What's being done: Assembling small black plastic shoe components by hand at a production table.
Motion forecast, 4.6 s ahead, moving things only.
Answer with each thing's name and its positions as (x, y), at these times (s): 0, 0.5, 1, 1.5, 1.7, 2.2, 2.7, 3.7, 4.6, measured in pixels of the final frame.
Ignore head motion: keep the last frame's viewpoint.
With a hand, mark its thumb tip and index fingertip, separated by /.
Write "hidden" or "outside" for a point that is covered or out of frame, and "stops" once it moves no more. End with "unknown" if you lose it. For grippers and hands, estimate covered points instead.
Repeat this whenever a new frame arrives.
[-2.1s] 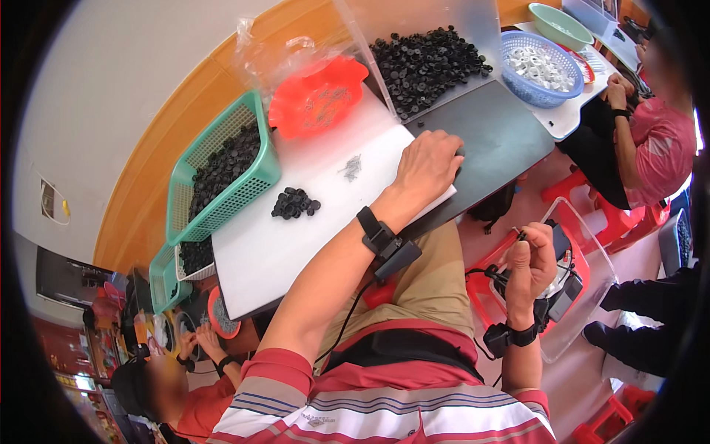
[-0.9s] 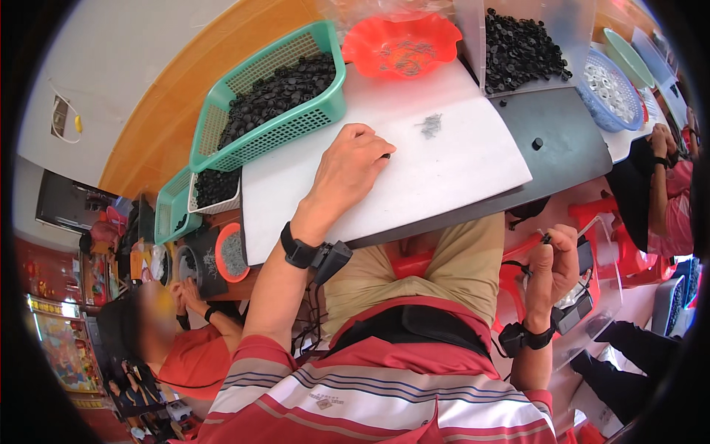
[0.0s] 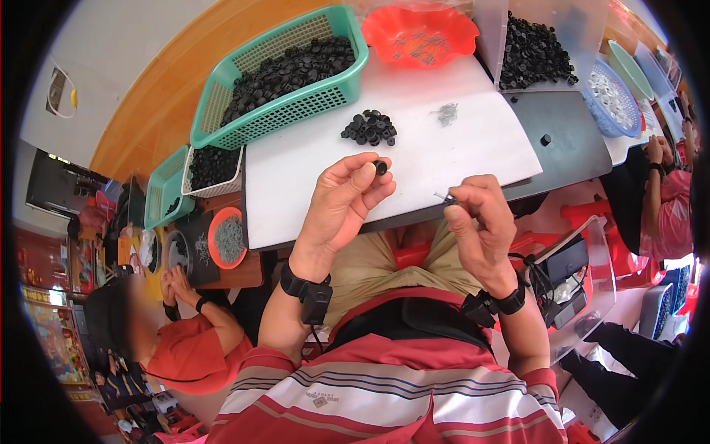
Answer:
black plastic base with spring: (449, 201) (402, 191) (399, 192) (405, 196) (407, 195) (413, 194) (417, 195) (420, 199) hidden
round black plastic cap: (379, 168) (382, 182) (392, 187) (399, 192) (401, 191) (409, 190) (414, 192) (416, 196) hidden
left hand: (365, 170)/(373, 156) (363, 181)/(375, 169) (378, 188)/(389, 176) (384, 194)/(396, 181) (387, 193)/(399, 182) (395, 193)/(407, 183) (400, 193)/(413, 185) (408, 199)/(412, 190) (322, 142)/(319, 131)
right hand: (448, 207)/(454, 191) (404, 199)/(407, 183) (401, 203)/(402, 185) (404, 207)/(411, 193) (406, 205)/(413, 189) (415, 202)/(417, 186) (422, 202)/(421, 185) (418, 208)/(422, 192) (454, 168)/(457, 164)

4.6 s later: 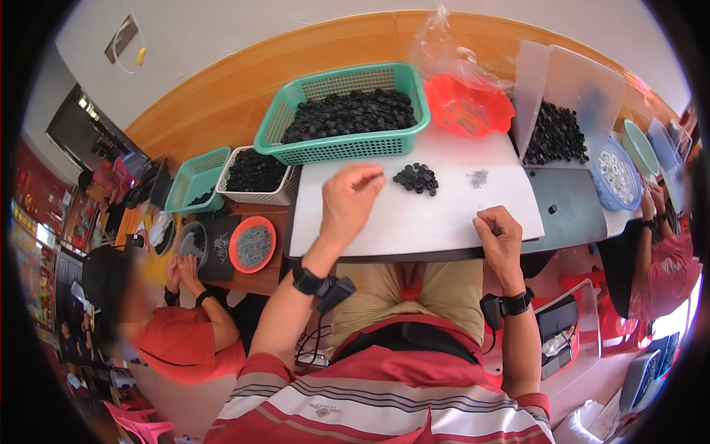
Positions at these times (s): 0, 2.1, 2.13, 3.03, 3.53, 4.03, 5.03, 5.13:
left hand: (381, 180)/(380, 171) (427, 204)/(431, 200) (427, 206)/(431, 202) (440, 225)/(441, 221) (441, 225)/(441, 219) (443, 223)/(441, 207) (446, 232)/(442, 208) (445, 232)/(441, 209)
right hand: (477, 222)/(480, 220) (486, 212)/(489, 210) (490, 208)/(493, 205) (492, 181)/(493, 180) (494, 186)/(494, 182) (462, 215)/(462, 208) (464, 233)/(453, 224) (464, 235)/(453, 225)

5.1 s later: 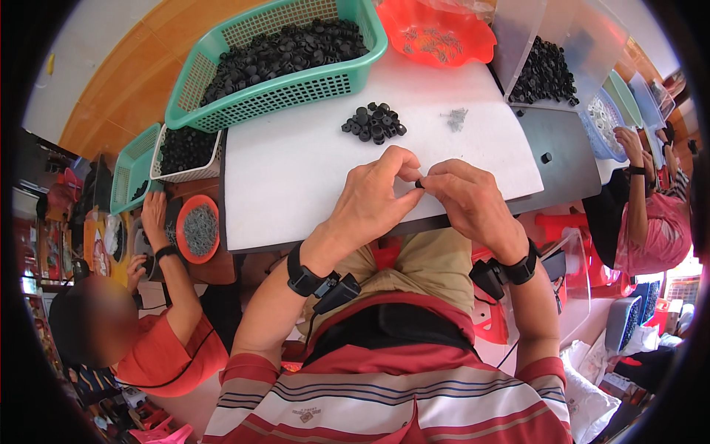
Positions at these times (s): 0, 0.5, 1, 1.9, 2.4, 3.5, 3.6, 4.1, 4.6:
black plastic base: (418, 183) (424, 186) (426, 181) (431, 172) (434, 171) (438, 164) stops
left hand: (419, 192)/(411, 163) (421, 194)/(411, 168) (422, 183)/(419, 161) (415, 165)/(421, 160) (420, 164)/(428, 161) (375, 148)/(373, 134) (374, 146)/(370, 134) (370, 146)/(368, 138) (389, 166)/(386, 149)
right hand: (444, 194)/(429, 183) (441, 195)/(422, 177) (428, 192)/(419, 167) (426, 182)/(435, 164) (429, 179)/(441, 163) (435, 173)/(444, 158) stops

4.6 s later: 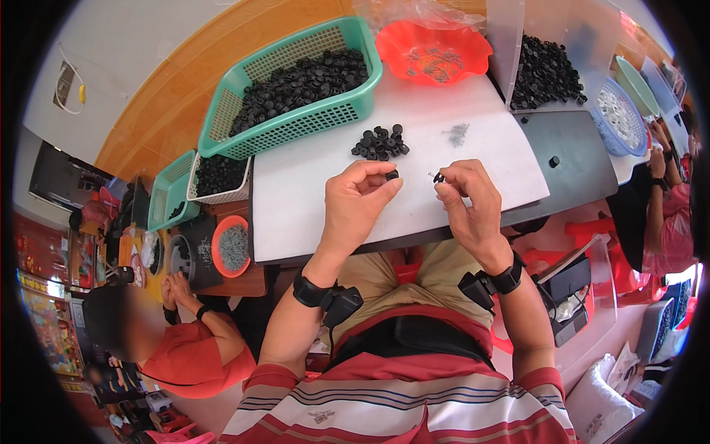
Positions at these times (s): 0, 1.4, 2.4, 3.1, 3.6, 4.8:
black plastic base: (438, 178) (431, 192) (429, 199) (432, 200) (440, 206) (381, 192)
small metal spring: (432, 174) (424, 191) hidden hidden hidden hidden
round black plastic cap: (392, 175) (411, 186) (424, 194) (429, 196) (438, 204) (377, 192)
left hand: (395, 184)/(392, 169) (393, 185)/(400, 183) (408, 194)/(418, 190) (413, 196)/(423, 192) (429, 204)/(435, 202) (386, 202)/(382, 188)
right hand: (436, 187)/(443, 174) (426, 200)/(436, 184) (423, 209)/(431, 194) (432, 207)/(438, 194) (438, 211)/(446, 201) (449, 191)/(450, 184)

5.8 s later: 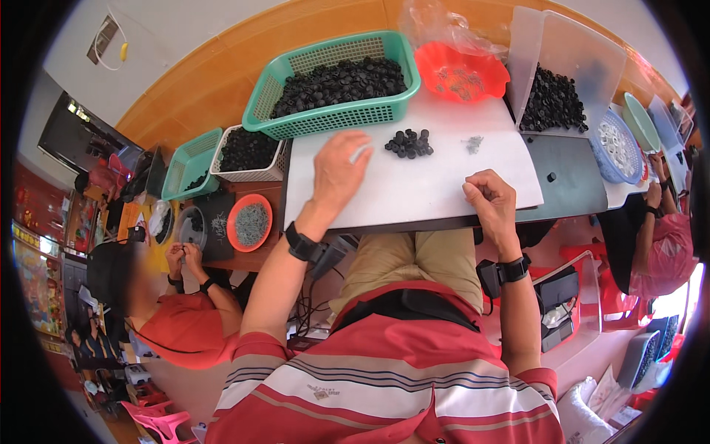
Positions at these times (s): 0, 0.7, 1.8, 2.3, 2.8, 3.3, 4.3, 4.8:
left hand: (365, 150)/(364, 138) (417, 157)/(422, 145) (434, 150)/(438, 141) (433, 158)/(437, 151) (428, 167)/(432, 163) (437, 191)/(440, 183) (431, 186)/(434, 178) (427, 186)/(427, 177)
right hand: (465, 187)/(467, 186) (464, 191)/(467, 191) (461, 198)/(463, 193) (461, 197)/(463, 192) (488, 162)/(490, 156) (488, 143)/(481, 130) (445, 183)/(445, 176) (441, 192)/(439, 186)

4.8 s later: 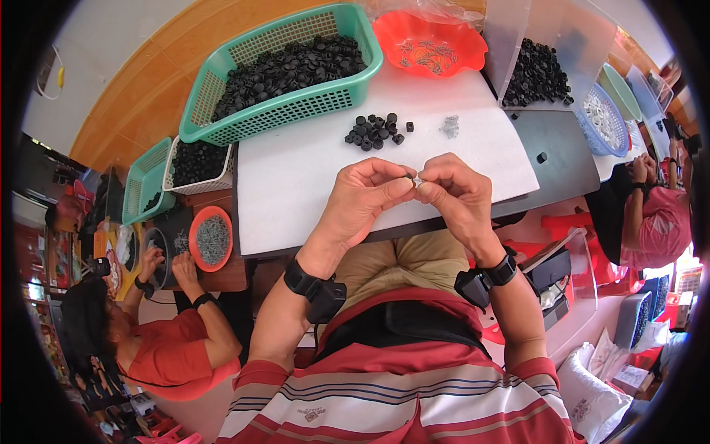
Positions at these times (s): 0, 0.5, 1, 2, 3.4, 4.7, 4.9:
black plastic base: (409, 179) (412, 183) (420, 186) (432, 182) (461, 158) (436, 176) (430, 177)
small metal spring: (417, 180) (421, 187) (425, 188) hidden (455, 154) (427, 171) (423, 175)
left hand: (402, 184)/(401, 172) (401, 185)/(408, 176) (410, 189)/(415, 181) (420, 179)/(426, 167) (408, 133)/(411, 122) (394, 170)/(405, 152) (396, 172)/(407, 154)
right hand: (420, 188)/(417, 181) (421, 194)/(420, 185) (424, 196)/(422, 182) (429, 191)/(433, 164) (461, 162)/(462, 156) (433, 185)/(441, 167) (428, 186)/(436, 169)

